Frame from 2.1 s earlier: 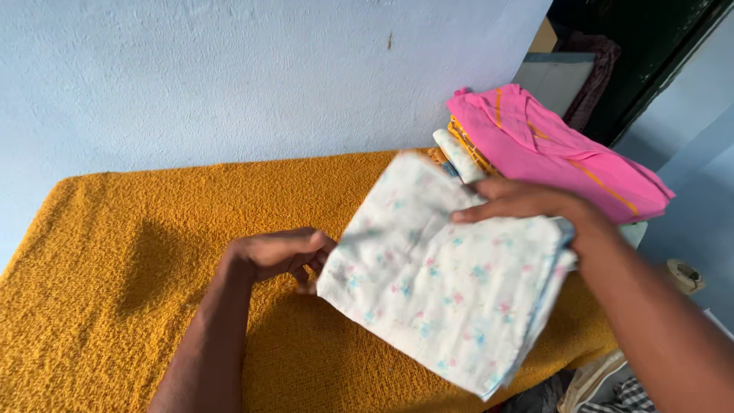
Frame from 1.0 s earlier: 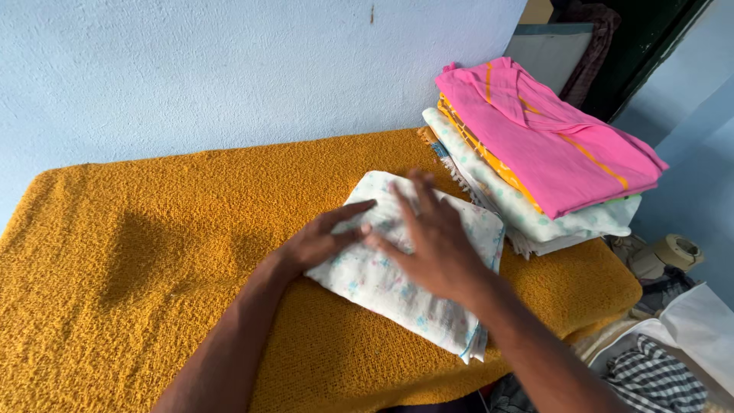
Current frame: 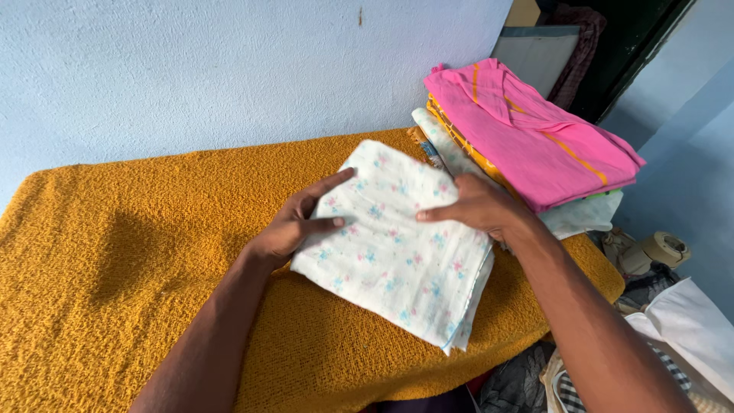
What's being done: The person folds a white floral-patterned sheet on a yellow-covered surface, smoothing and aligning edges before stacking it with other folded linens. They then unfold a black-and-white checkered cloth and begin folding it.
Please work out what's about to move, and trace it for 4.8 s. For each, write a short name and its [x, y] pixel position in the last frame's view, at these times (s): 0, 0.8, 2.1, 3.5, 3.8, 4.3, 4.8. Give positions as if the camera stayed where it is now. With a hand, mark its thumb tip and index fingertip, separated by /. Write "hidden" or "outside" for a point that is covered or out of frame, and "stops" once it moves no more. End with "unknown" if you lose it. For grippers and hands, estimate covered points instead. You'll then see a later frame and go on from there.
white floral-patterned sheet: [396, 243] [394, 256] [384, 257] [377, 249] [384, 247] [380, 264] [378, 244]
pink cloth with orange stripe: [530, 132] [530, 132] [533, 136] [571, 183] stops
left hand: [345, 224]/[352, 177] [342, 210]/[347, 204] [343, 214]/[328, 214] [342, 218]/[329, 223] [346, 215]/[329, 219] [344, 224]/[336, 218] [329, 191]/[298, 178]
right hand: [420, 222]/[429, 199] [419, 227]/[444, 197] [519, 95]/[511, 95] [506, 56]/[508, 49] [492, 102]/[493, 92] [418, 251]/[450, 250] [438, 245]/[448, 191]

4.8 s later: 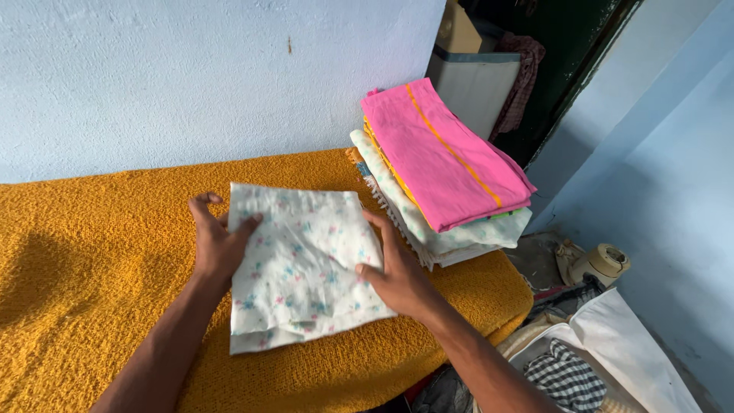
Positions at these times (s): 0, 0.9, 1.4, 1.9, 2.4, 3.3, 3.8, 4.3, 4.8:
white floral-patterned sheet: [304, 266] [430, 152] [430, 138] [433, 148] [421, 154] [420, 130] stops
black-and-white checkered cloth: [564, 379] [564, 379] [564, 379] [564, 379] [564, 379] [567, 388] [528, 394] outside [557, 408]
left hand: [258, 215]/[227, 202] [414, 159]/[378, 125] [404, 161]/[383, 137] [420, 145]/[387, 115] [441, 199]/[413, 135] outside/[555, 376] [514, 378]/[502, 361] [517, 364]/[517, 375] [520, 369]/[526, 377]
right hand: [358, 266]/[367, 214] [481, 151]/[486, 131] [424, 198]/[415, 144] [451, 128]/[449, 117] [429, 173]/[429, 138] outside/[577, 389] outside outside outside

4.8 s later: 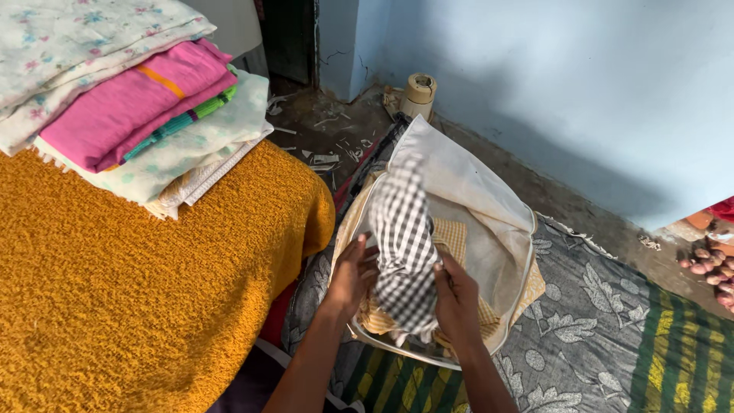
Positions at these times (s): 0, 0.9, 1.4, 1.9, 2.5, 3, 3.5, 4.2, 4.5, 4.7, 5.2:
black-and-white checkered cloth: [404, 252] [442, 257] [450, 267] [403, 276] [405, 274] [406, 275] [250, 277] outside outside outside outside
yellow-and-white striped cloth: [450, 258] [450, 258] [450, 258] [450, 258] [474, 242] [485, 243] hidden hidden hidden hidden hidden
left hand: [364, 242]/[376, 243] [411, 265]/[404, 240] [363, 229]/[357, 206] [362, 237]/[359, 226] [373, 232]/[358, 209] [392, 211]/[394, 232] [110, 191]/[174, 157] outside outside outside outside
right hand: [437, 263]/[428, 246] [490, 244]/[482, 235] [541, 243]/[544, 226] [448, 288]/[457, 272] [492, 231]/[486, 228] [413, 271]/[436, 222] [376, 196]/[376, 174] outside outside outside outside

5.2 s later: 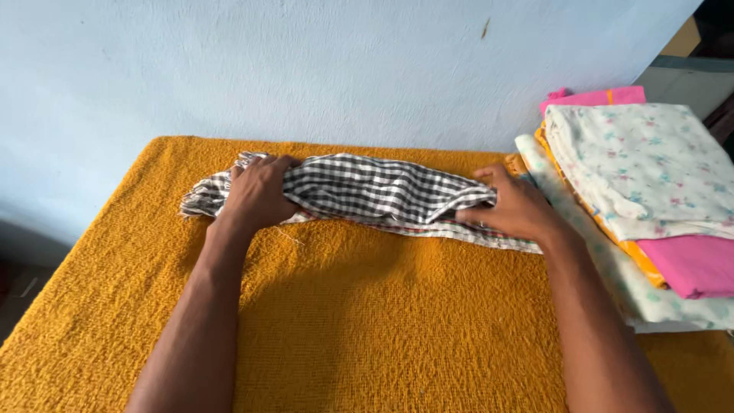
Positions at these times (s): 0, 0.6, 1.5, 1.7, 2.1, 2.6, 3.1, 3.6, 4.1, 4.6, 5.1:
black-and-white checkered cloth: [373, 195] [363, 193] [368, 221] [357, 224] [363, 209] [407, 189] [387, 216] [396, 210] [360, 221] [362, 221] [355, 228]
left hand: [296, 213]/[293, 159] [273, 201]/[297, 186] [206, 162]/[217, 149] [191, 168]/[196, 153] [222, 163]/[219, 153] [244, 147]/[239, 142] [279, 177]/[246, 180] [244, 160]/[240, 151] [316, 166]/[327, 183] [340, 217]/[350, 238] [326, 191]/[327, 186]
right hand: [470, 217]/[484, 177] [509, 216]/[482, 209] [429, 211]/[447, 175] [465, 183]/[464, 181] [470, 189]/[476, 176] [564, 107]/[567, 106] [480, 188]/[510, 174] [525, 141]/[536, 142] [383, 215]/[375, 207] [429, 198]/[447, 189] [383, 219]/[365, 243]

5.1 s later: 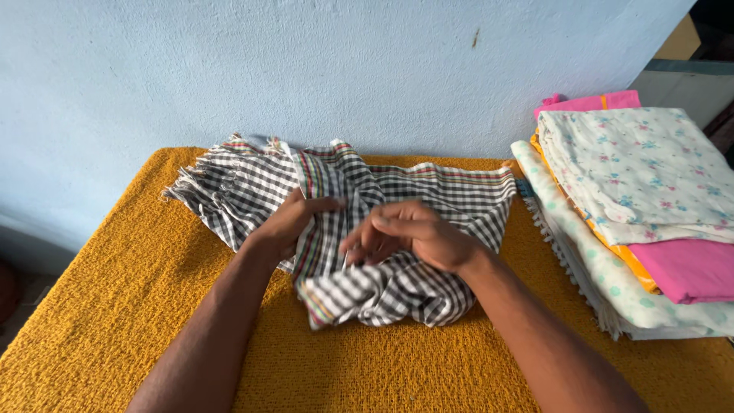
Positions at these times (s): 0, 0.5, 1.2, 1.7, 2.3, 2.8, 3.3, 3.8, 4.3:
black-and-white checkered cloth: [356, 229] [351, 226] [344, 212] [377, 197] [370, 183] [337, 186] [369, 187] [408, 184] [408, 190]
left hand: [327, 193]/[329, 189] [290, 172]/[308, 169] [177, 144]/[215, 150] [342, 214]/[361, 184] [273, 176]/[275, 157] [221, 166]/[227, 149] [258, 151]/[264, 138] [349, 194]/[362, 152] [356, 185]/[364, 169]
right hand: [381, 220]/[364, 244] [405, 206]/[407, 194] [499, 154]/[512, 140] [345, 230]/[363, 183] [406, 217]/[404, 191] [406, 240]/[396, 215] [436, 216]/[454, 161] [372, 213]/[382, 196] [386, 196]/[379, 197]

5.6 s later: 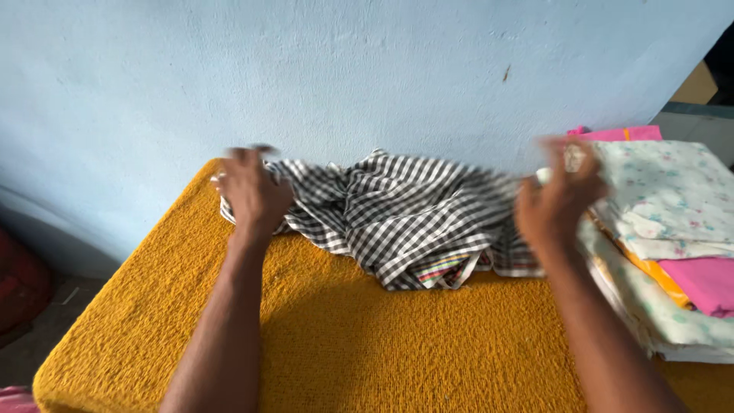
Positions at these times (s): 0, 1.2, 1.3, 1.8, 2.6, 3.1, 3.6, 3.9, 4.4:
black-and-white checkered cloth: [396, 218] [393, 183] [394, 199] [399, 208] [403, 244] [397, 216] [405, 208] [408, 208] [414, 210]
left hand: [273, 184]/[271, 156] [235, 153]/[237, 147] [270, 159]/[263, 149] [347, 219]/[368, 191] [337, 160]/[322, 137] [356, 260]/[368, 218] [349, 197]/[349, 168] [355, 200]/[355, 158] [375, 247]/[402, 191]
right hand: [524, 181]/[538, 148] [550, 152]/[557, 157] [536, 163]/[555, 158] [486, 215]/[466, 193] [515, 231]/[500, 199] [540, 165]/[537, 139] [447, 246]/[456, 203] [419, 184]/[409, 162] [404, 206]/[412, 178]

